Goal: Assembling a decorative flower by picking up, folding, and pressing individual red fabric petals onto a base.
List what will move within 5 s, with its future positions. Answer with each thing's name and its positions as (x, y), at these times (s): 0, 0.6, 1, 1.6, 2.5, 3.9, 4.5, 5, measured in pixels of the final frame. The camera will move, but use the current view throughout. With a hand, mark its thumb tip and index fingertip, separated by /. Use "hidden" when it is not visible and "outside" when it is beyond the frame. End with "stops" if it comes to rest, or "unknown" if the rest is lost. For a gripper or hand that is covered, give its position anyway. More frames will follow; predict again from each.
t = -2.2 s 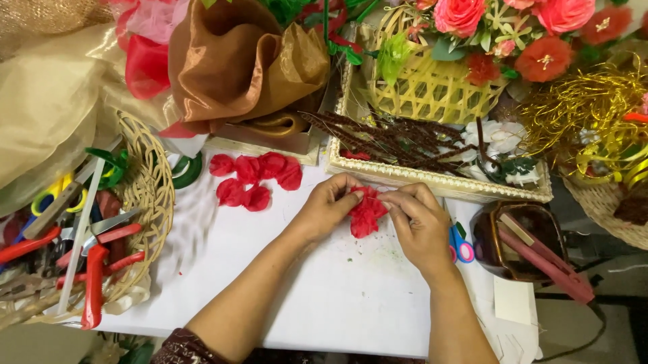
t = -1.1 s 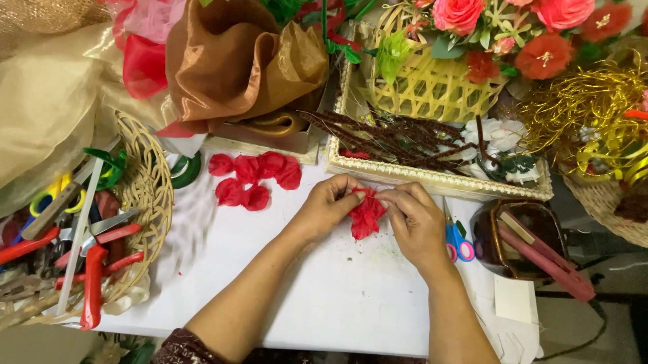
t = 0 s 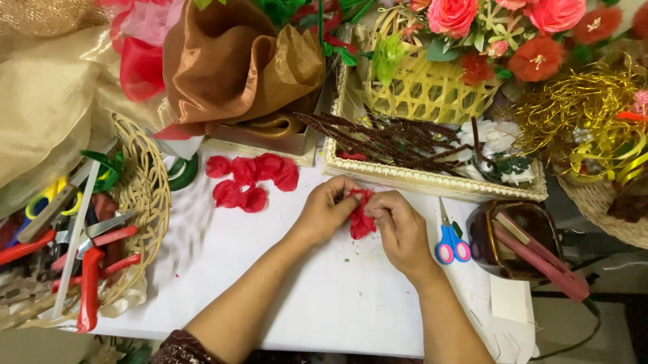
red fabric flower: (361, 214) (360, 205) (367, 204) (366, 208) (389, 204) (378, 200) stops
left hand: (363, 198)/(366, 194) (352, 188)/(355, 188) (361, 190)/(369, 187) (366, 197)/(370, 180) (385, 217)/(382, 189) (371, 205)/(367, 167) (372, 209)/(370, 169) (374, 206)/(372, 174)
right hand: (379, 206)/(371, 209) (393, 214)/(389, 216) (400, 202)/(406, 193) (379, 200)/(380, 190) (404, 192)/(407, 192) (403, 195)/(393, 187) (394, 198)/(385, 196) (395, 188)/(385, 195)

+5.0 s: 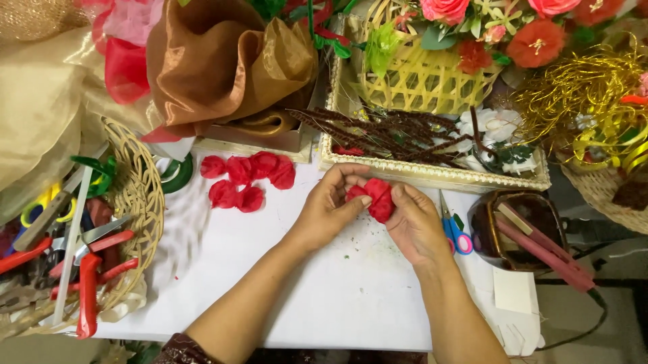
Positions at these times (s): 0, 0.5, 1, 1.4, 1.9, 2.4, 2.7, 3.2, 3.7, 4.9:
red fabric flower: (374, 198) (373, 194) (376, 183) (371, 184) (370, 180) (368, 178) (371, 184) (372, 190) (371, 198) (366, 196)
left hand: (371, 201)/(367, 169) (367, 194)/(362, 165) (367, 196)/(367, 181) (364, 191)/(362, 179) (371, 200)/(365, 178) (367, 193)/(362, 169) (372, 200)/(367, 173) (375, 208)/(375, 185) (366, 192)/(365, 191) (361, 188)/(356, 166)
right hand: (391, 182)/(381, 190) (392, 186)/(385, 188) (404, 175)/(394, 176) (400, 183)/(391, 179) (397, 182)/(389, 177) (399, 183)/(387, 178) (396, 184)/(385, 176) (388, 188)/(385, 182) (378, 196)/(380, 186) (393, 184)/(381, 180)

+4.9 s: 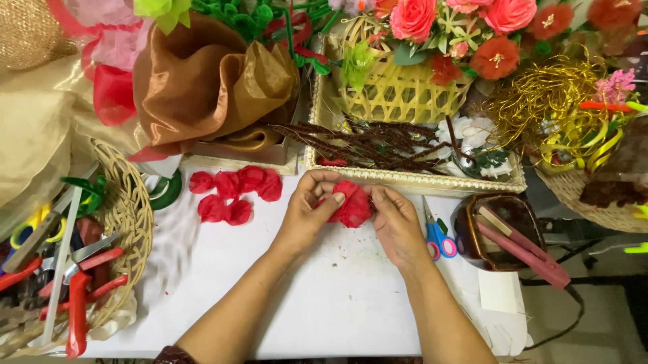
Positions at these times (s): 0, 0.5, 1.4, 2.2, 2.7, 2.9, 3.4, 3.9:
red fabric flower: (350, 204) (349, 202) (353, 197) (353, 191) (367, 181) (351, 186) stops
left hand: (344, 197)/(339, 176) (349, 200)/(347, 175) (353, 209)/(348, 175) (351, 210)/(343, 163) (349, 203)/(352, 178) (346, 194)/(350, 183) (342, 193)/(346, 192) (343, 199)/(346, 187)
right hand: (375, 191)/(364, 189) (368, 199)/(362, 193) (402, 192)/(397, 182) (386, 190)/(378, 184) (388, 187)/(384, 185) (373, 194)/(369, 191) (375, 193)/(372, 191) (380, 190)/(376, 188)

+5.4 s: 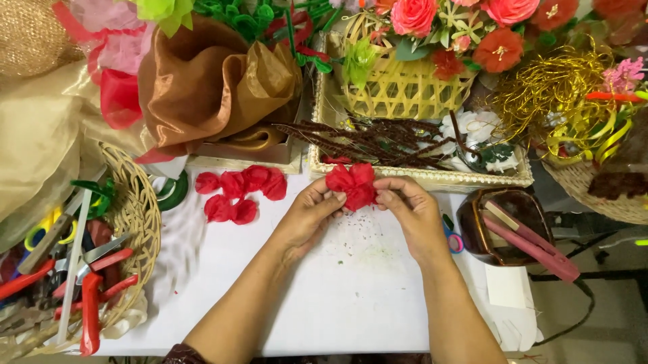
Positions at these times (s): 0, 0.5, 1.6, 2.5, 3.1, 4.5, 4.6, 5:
red fabric flower: (352, 185) (361, 191) (366, 184) (363, 192) (358, 196) (359, 198) (364, 205) (364, 210)
left hand: (347, 196)/(351, 188) (355, 199)/(362, 191) (359, 202)/(353, 199) (347, 198)/(350, 180) (358, 201)/(356, 192) (355, 202)/(355, 189) (351, 195)/(360, 190) (347, 201)/(352, 177)
right hand: (381, 191)/(378, 181) (388, 188)/(384, 182) (378, 192)/(373, 181) (374, 200)/(375, 200) (369, 201)/(370, 197) (374, 201)/(378, 193) (380, 200)/(380, 196) (393, 199)/(377, 195)

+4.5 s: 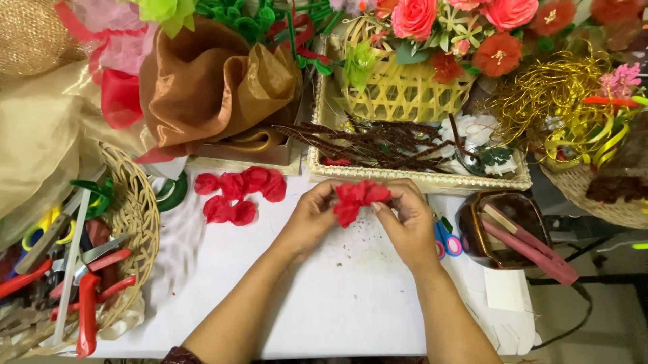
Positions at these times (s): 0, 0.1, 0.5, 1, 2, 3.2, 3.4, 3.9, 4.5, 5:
red fabric flower: (358, 200) (363, 207) (363, 212) (358, 204) (360, 195) (357, 195) (360, 201) (356, 197) (358, 204) (363, 209)
left hand: (354, 204)/(354, 191) (350, 197)/(359, 192) (346, 203)/(351, 179) (344, 199)/(347, 179) (354, 202)/(348, 174) (338, 192)/(342, 184) (333, 183)/(343, 189) (353, 207)/(346, 185) (345, 201)/(354, 181) (371, 225)/(364, 189)
right hand: (373, 203)/(377, 195) (379, 202)/(379, 198) (392, 201)/(376, 197) (375, 201)/(377, 186) (382, 197)/(384, 189) (380, 194)/(385, 178) (384, 193)/(386, 177) (388, 190)/(389, 179) (378, 202)/(380, 175) (382, 201)/(378, 195)

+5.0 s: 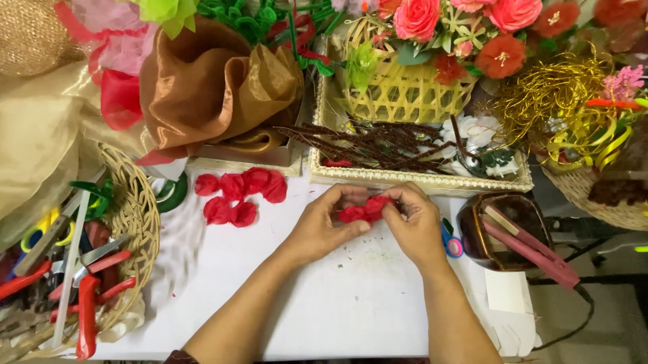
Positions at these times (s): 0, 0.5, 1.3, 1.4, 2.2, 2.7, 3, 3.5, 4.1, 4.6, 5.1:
red fabric flower: (364, 210) (358, 205) (356, 214) (356, 215) (351, 206) (341, 212) (344, 214) (345, 215) (356, 219) (353, 216) (351, 224)
left hand: (373, 228)/(366, 191) (355, 207)/(356, 192) (352, 209)/(360, 194) (353, 209)/(361, 194) (352, 202)/(353, 181) (347, 195)/(344, 196) (349, 200)/(348, 197) (354, 199)/(351, 201) (358, 215)/(358, 196) (354, 209)/(358, 199) (358, 214)/(361, 211)
right hand: (384, 203)/(380, 197) (397, 192)/(386, 185) (393, 193)/(395, 187) (396, 191)/(398, 186) (393, 197)/(393, 188) (375, 200)/(370, 196) (356, 212)/(359, 199) (359, 208)/(362, 204) (375, 199)/(372, 200) (396, 195)/(383, 191) (360, 209)/(361, 199)

